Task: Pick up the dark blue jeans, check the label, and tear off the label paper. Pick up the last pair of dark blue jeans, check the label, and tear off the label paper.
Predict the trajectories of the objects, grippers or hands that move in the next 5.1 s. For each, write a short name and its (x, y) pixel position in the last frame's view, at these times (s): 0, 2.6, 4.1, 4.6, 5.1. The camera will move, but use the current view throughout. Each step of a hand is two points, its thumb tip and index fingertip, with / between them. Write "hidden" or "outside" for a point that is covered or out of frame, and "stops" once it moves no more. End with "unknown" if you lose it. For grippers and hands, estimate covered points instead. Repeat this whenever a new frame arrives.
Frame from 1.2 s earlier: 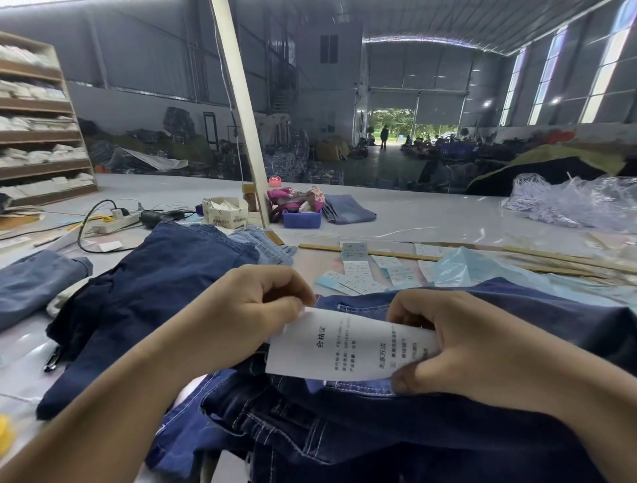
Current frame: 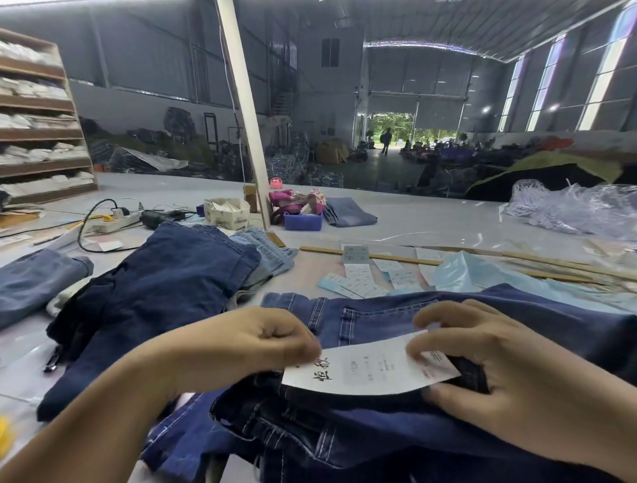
dark blue jeans: (149, 294) (404, 178) hidden hidden hidden
left hand: (328, 350)/(321, 363) (419, 91)/(405, 97) unknown
right hand: (416, 403)/(388, 365) (487, 176)/(398, 189) unknown

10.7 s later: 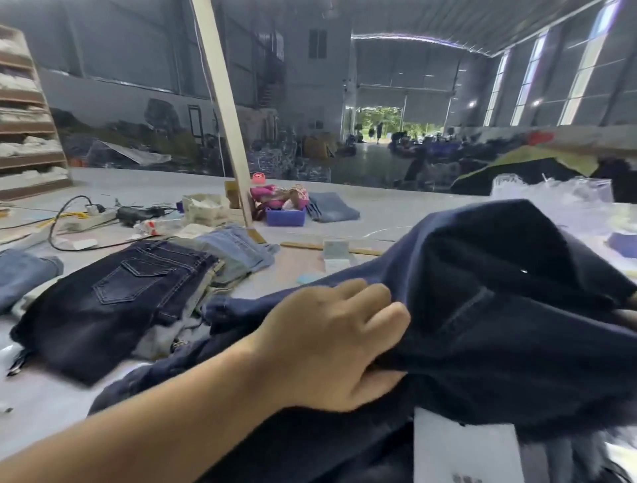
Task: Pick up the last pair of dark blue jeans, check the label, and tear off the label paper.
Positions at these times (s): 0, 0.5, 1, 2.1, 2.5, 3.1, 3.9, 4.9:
navy-black stitched jeans: hidden hidden hidden hidden (359, 358) (339, 376) (315, 370) (336, 392)

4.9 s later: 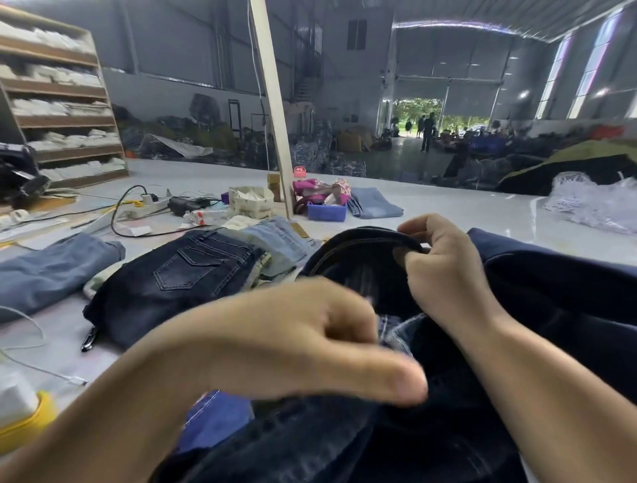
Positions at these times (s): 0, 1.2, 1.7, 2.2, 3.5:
navy-black stitched jeans: (388, 398) (386, 378) (393, 378) (374, 379) (388, 404)
left hand: (422, 376)/(357, 364) (332, 325)/(347, 293) (314, 361)/(319, 376) (296, 365)/(299, 359) (357, 366)/(356, 369)
right hand: (398, 249)/(395, 231) (410, 344)/(381, 325) (392, 330)/(350, 288) (414, 342)/(352, 302) (359, 307)/(368, 328)

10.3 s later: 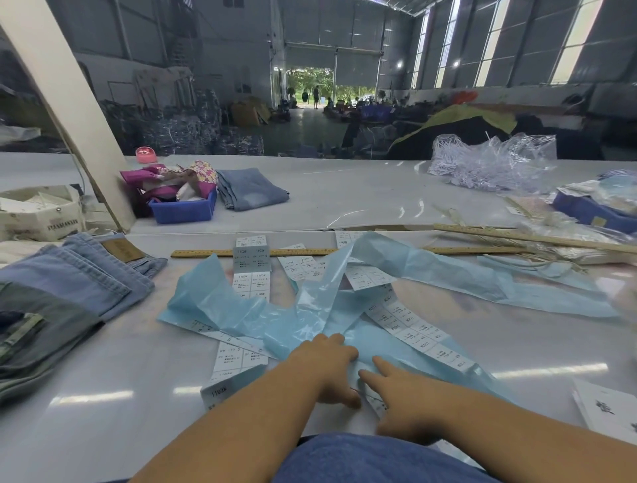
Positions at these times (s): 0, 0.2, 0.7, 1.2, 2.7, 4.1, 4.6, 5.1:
blue label backing strip: (348, 324) (349, 324) (345, 333) (362, 352) (403, 353) (399, 359) (624, 460) (624, 460)
small white sticker label: hidden hidden hidden hidden (393, 343) (344, 284) (493, 353) outside
white brand hang tag: (607, 410) (607, 410) (607, 410) (607, 410) (607, 410) (607, 410) (607, 410) (614, 463)
left hand: (361, 400)/(354, 356) (350, 374)/(340, 347) (310, 351)/(305, 335) (334, 371)/(324, 334) (407, 365)/(390, 339) (333, 283)/(328, 295) outside (633, 430)/(635, 443)
right hand: (379, 422)/(356, 374) (375, 429)/(350, 369) (392, 400)/(372, 385) (411, 415)/(414, 383) (403, 353)/(418, 330) (434, 388)/(411, 369) outside outside

